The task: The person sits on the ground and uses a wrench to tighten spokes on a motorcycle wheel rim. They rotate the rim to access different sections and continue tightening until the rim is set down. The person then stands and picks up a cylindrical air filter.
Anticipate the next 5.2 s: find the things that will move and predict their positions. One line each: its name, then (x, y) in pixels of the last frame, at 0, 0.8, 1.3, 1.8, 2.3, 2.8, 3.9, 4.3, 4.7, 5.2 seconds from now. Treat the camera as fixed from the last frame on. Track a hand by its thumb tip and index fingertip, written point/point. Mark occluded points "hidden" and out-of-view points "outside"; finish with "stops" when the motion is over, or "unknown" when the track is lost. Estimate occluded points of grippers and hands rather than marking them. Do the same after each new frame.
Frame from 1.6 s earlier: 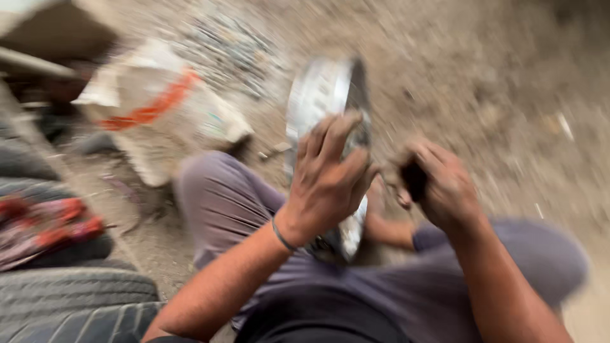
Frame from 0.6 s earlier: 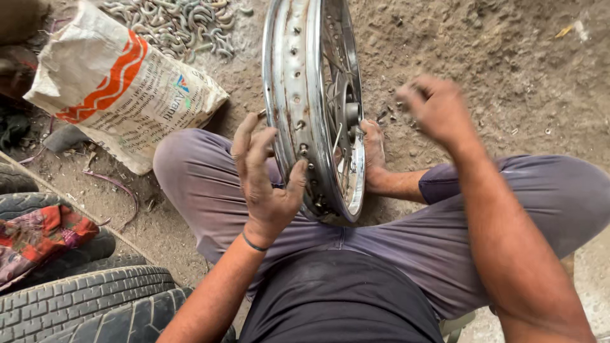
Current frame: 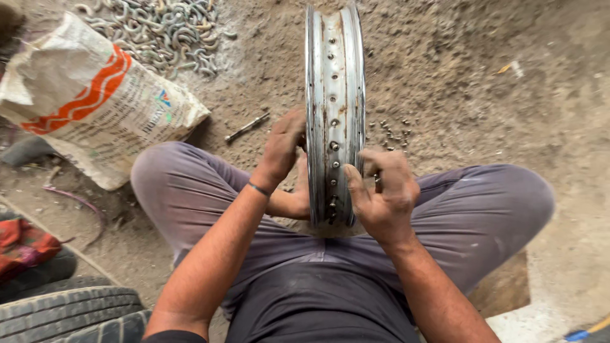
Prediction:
chrome spoked motorcycle wheel rim: (335, 114) (330, 114) (328, 115) (331, 137) (330, 142) (333, 141) (351, 127) (372, 98) (366, 134) (370, 123)
left hand: (305, 117)/(320, 116) (327, 136)/(323, 138) (321, 143)/(319, 138) (324, 146)/(320, 143) (323, 147)/(319, 144) (320, 148)/(318, 142) (366, 125)/(356, 110) (363, 106)/(361, 112) (353, 125)/(370, 111) (362, 99)/(361, 92)
right hand: (348, 163)/(365, 151) (337, 160)/(349, 157) (337, 160)/(341, 152) (336, 168)/(347, 166) (338, 171)/(344, 155) (341, 172)/(339, 157) (381, 133)/(383, 150) (371, 133)/(367, 129) (382, 124)/(371, 123) (388, 113)/(373, 112)

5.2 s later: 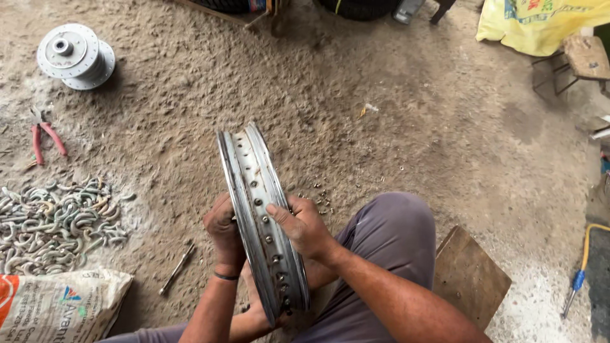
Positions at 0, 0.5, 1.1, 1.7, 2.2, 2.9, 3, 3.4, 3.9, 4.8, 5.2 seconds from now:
chrome spoked motorcycle wheel rim: (264, 221) (257, 234) (249, 245) (246, 241) (250, 237) (248, 235) (247, 232) (244, 234) (242, 231) stops
left hand: (250, 205)/(245, 201) (248, 210)/(244, 205) (251, 229)/(246, 216) (251, 220)/(239, 210) (192, 253)/(190, 251) (198, 260)/(197, 260) (199, 261)/(198, 259) (203, 263)/(201, 262) (206, 263)/(204, 263) stops
right hand: (269, 209)/(261, 212) (269, 218)/(267, 226) (251, 214)/(252, 197) (258, 225)/(250, 217) (261, 218)/(255, 208) (267, 217)/(259, 207) (267, 214)/(259, 204) (263, 217)/(258, 208) (262, 215)/(258, 207) (258, 217)/(253, 209) (259, 217)/(255, 214)

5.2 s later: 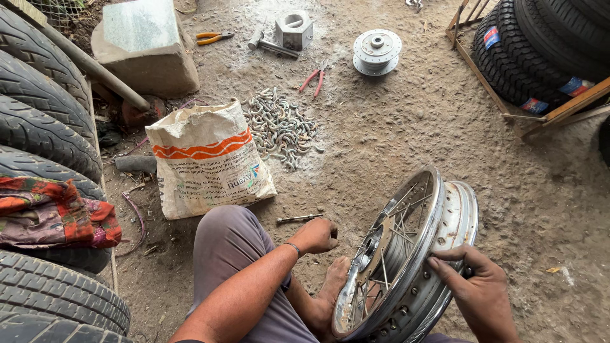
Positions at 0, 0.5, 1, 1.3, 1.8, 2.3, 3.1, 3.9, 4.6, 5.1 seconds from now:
right hand: (434, 266)/(431, 259) (437, 268)/(438, 254) (437, 268)/(438, 259) (438, 271)/(438, 258) (439, 271)/(442, 258) (440, 272)/(441, 258) (442, 271)/(446, 258) stops

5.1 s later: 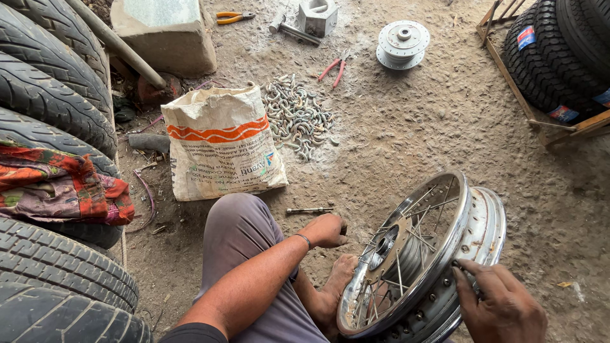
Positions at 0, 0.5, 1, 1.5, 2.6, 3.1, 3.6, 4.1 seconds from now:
chrome spoked motorcycle wheel rim: (423, 259) (424, 258) (421, 260) (421, 260) (438, 243) (460, 243) (447, 226) (439, 231)
left hand: (345, 241)/(340, 234) (345, 241)/(340, 234) (345, 241)/(339, 234) (353, 237)/(350, 233) (412, 269)/(415, 260) (447, 272)/(446, 263) (434, 255)/(434, 240) (443, 193)/(448, 168)
right hand: (454, 274)/(462, 267) (456, 272)/(465, 264) (523, 270)/(531, 268) (480, 264)/(500, 260) (472, 243)/(470, 267) (494, 244)/(481, 241) (467, 232)/(464, 245) (453, 250)/(450, 268)

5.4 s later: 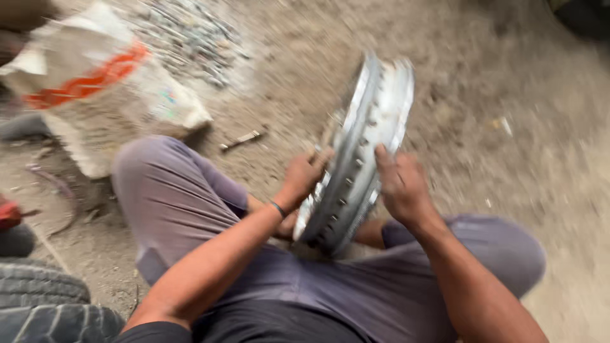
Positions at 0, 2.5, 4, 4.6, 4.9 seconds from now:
chrome spoked motorcycle wheel rim: (357, 157) (343, 124) (349, 166) (340, 168) (338, 170)
right hand: (383, 154)/(381, 182) (288, 160)/(286, 162) (401, 177)/(394, 177) (405, 180)/(399, 180) (402, 177)/(393, 182)

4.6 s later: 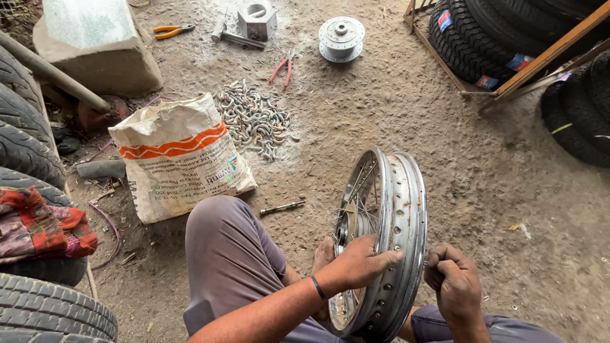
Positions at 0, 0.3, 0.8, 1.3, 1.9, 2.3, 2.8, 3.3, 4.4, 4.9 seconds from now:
left hand: (398, 254)/(394, 245) (396, 259)/(396, 251) (393, 263)/(402, 248) (391, 266)/(399, 245) (391, 268)/(402, 251) (394, 267)/(401, 251) (393, 268)/(403, 249) (390, 266)/(401, 247) (402, 274)/(407, 247) (402, 272)/(403, 244)
right hand: (439, 264)/(434, 264) (437, 261)/(428, 264) (422, 282)/(415, 274) (410, 225)/(407, 214) (424, 240)/(416, 230) (427, 248)/(426, 244) (427, 261)/(424, 260) (416, 226)/(409, 217) (432, 237)/(422, 232) (433, 230)/(419, 227)

